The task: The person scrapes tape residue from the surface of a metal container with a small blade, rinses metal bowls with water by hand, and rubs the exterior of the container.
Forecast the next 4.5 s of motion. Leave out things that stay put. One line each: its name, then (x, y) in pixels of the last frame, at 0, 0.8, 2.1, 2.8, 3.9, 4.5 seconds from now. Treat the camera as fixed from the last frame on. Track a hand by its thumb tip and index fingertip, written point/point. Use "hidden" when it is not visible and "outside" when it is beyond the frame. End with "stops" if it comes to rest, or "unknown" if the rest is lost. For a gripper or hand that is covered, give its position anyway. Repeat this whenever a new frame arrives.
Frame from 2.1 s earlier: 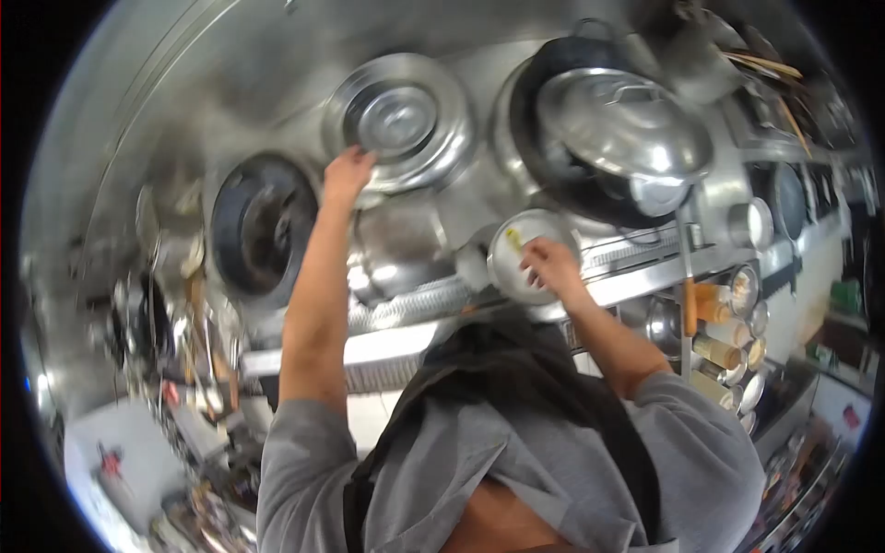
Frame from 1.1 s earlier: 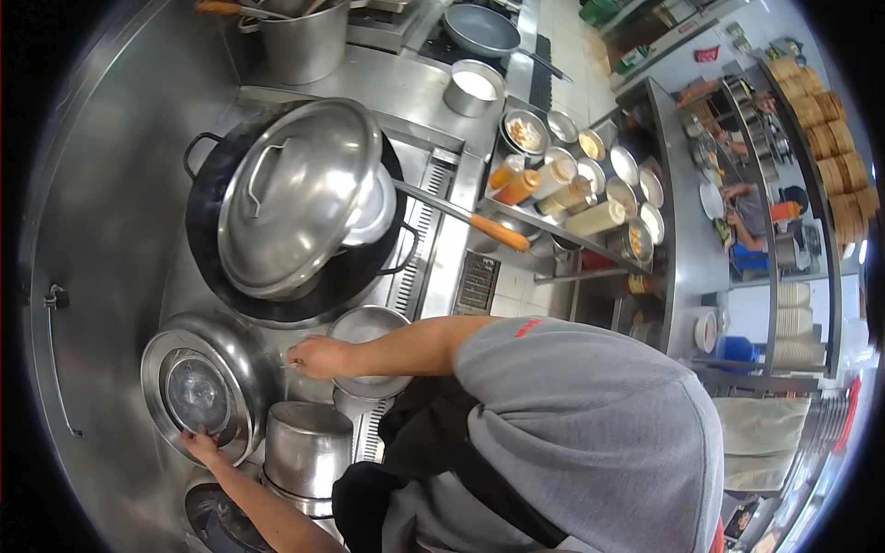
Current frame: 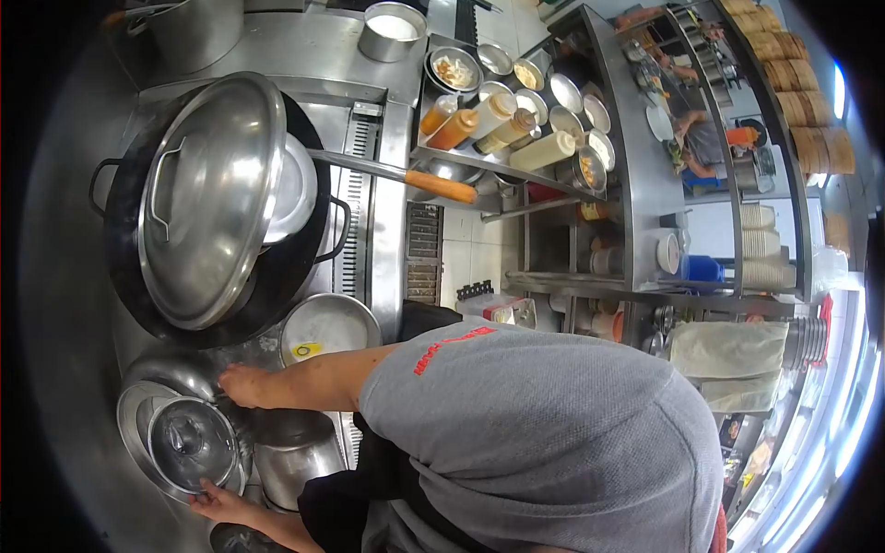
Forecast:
small steel bowl: (192, 445) (185, 435) (261, 458) (256, 470) (234, 434) (202, 430)
small black-handled knife: hidden (227, 385) (310, 450) (291, 473) (241, 442) (244, 418)
left hand: (198, 478)/(191, 484) (183, 460)/(173, 462) (304, 494)/(295, 494) (315, 501)/(305, 493) (318, 499)/(305, 494) (318, 497)/(319, 493)
right hand: (244, 399)/(234, 395) (235, 388)/(234, 390) (270, 473)/(275, 463) (263, 498)/(264, 488) (239, 452)/(234, 443) (203, 437)/(209, 430)

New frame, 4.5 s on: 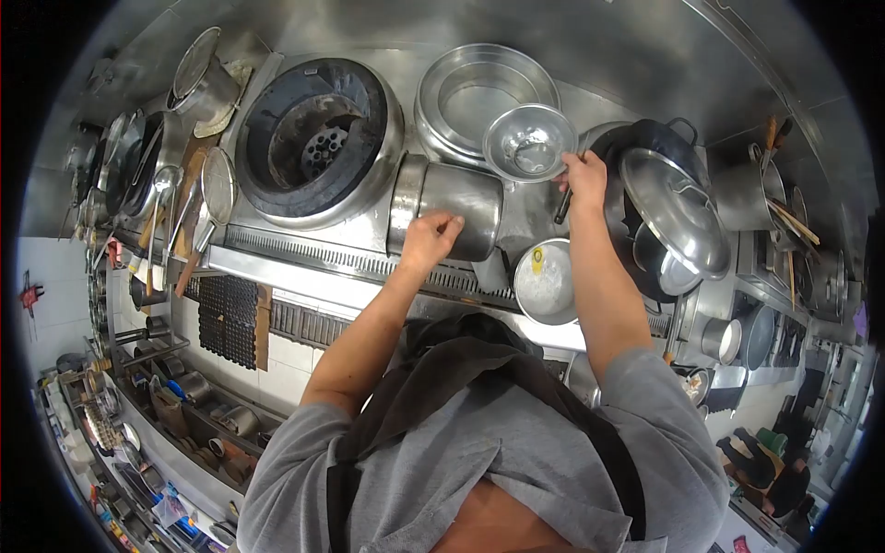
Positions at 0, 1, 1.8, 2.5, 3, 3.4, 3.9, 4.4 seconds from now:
small steel bowl: (530, 142) (481, 111) stops
small black-handled knife: (567, 198) (556, 316) (469, 285) (416, 294) (401, 306) (412, 337) (398, 331) hidden
left hand: (461, 221)/(453, 222) (444, 261)/(441, 240) (380, 424)/(378, 421) (393, 444)/(391, 439) (362, 467)/(360, 459) (405, 471)/(402, 468) (396, 467)/(398, 463) (412, 465)/(412, 464)
right hand: (564, 154)/(566, 161) (555, 271)/(544, 278) (435, 264)/(441, 270) (406, 292)/(417, 298) (384, 301)/(396, 306) (377, 324)/(389, 326) (375, 325)/(388, 327) (372, 340)/(383, 338)

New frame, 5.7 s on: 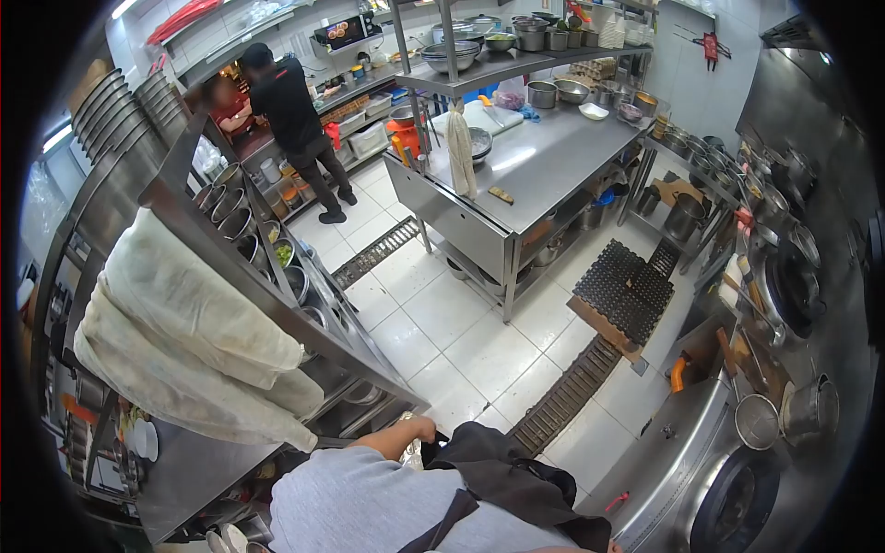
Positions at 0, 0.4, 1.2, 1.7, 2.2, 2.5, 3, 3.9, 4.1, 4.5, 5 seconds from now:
small black-handled knife: hidden hidden hidden (662, 373) (643, 444) (621, 498) outside outside outside outside outside
left hand: (431, 442)/(430, 434) (433, 409)/(433, 405) (457, 387)/(454, 387) (476, 378)/(470, 375) (474, 376)/(471, 368) (500, 362)/(504, 348) unknown
right hand: (615, 533)/(611, 543) (625, 509)/(625, 519) (653, 399)/(654, 404) (661, 370)/(662, 376) (642, 438)/(645, 440) (619, 496)/(618, 502) outside outside outside outside outside

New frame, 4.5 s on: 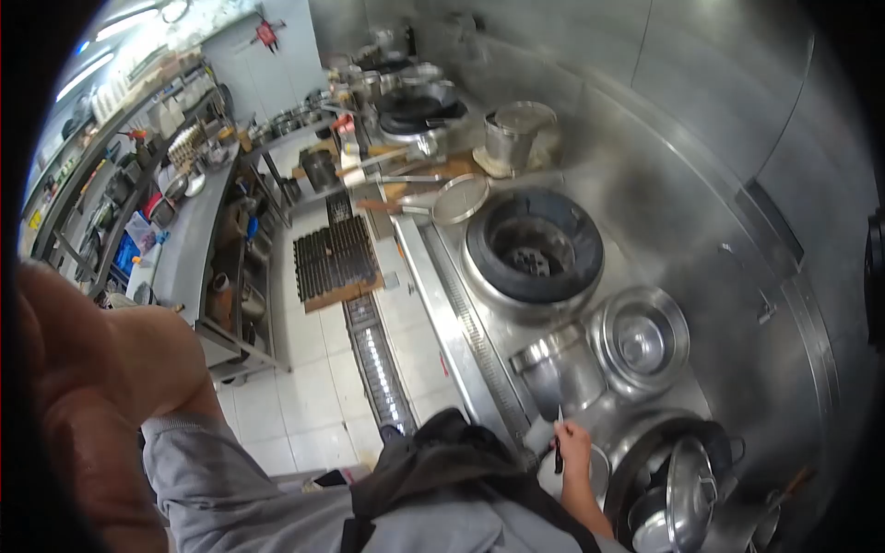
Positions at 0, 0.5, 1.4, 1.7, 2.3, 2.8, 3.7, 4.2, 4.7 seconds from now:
small black-handled knife: (559, 438) (552, 440) (551, 436) (550, 424) (569, 454) (555, 400) (566, 402) (581, 359) (590, 345)
left hand: (292, 339)/(310, 292) (274, 380)/(300, 323) (177, 527)/(164, 489) unknown
right hand: (557, 433)/(557, 440) (549, 426)/(550, 430) (548, 429)/(548, 431) (547, 422)/(548, 425) (572, 439)/(565, 445) (557, 396)/(550, 399) (565, 405)/(565, 395) (583, 362)/(582, 352) (594, 347)/(591, 340)

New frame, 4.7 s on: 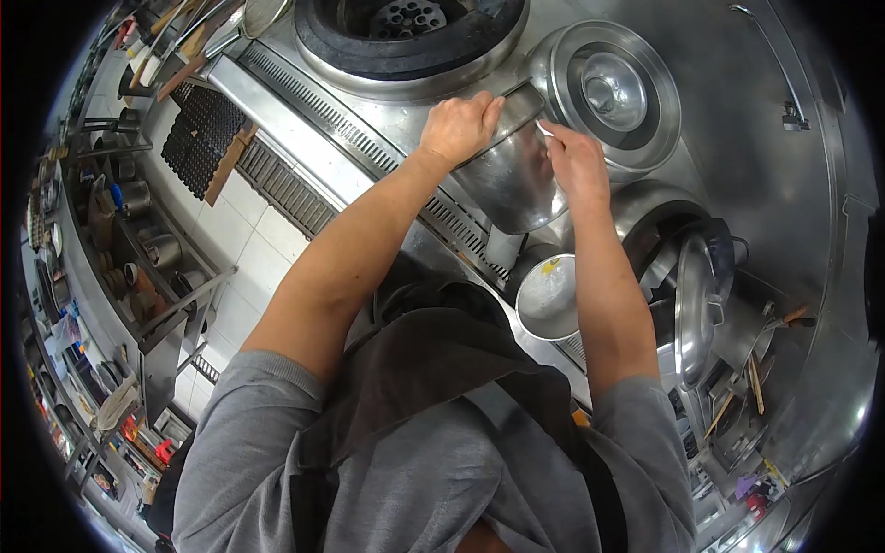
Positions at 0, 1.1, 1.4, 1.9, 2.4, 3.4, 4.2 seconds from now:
left hand: (502, 103)/(484, 112) (503, 100)/(486, 108) (502, 100)/(485, 109) (504, 98)/(487, 107) (503, 99)/(485, 108) (515, 90)/(498, 101) (517, 89)/(498, 101)

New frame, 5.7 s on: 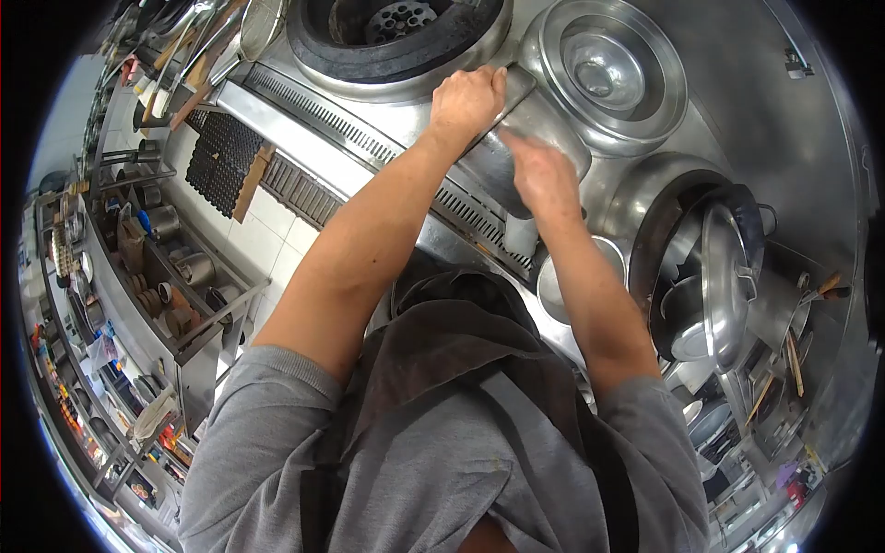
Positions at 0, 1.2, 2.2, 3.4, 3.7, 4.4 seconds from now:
small black-handled knife: (506, 140) (530, 121) (509, 137) (528, 138) (520, 149) (523, 139)
left hand: (502, 70)/(488, 85) (503, 70)/(489, 82) (503, 70)/(489, 84) (485, 110)/(474, 123) (494, 94)/(483, 106) (497, 88)/(484, 100)
right hand: (523, 153)/(505, 133) (536, 130)/(522, 116) (527, 147)/(505, 129) (541, 144)/(524, 128) (541, 158)/(520, 141) (539, 150)/(525, 137)

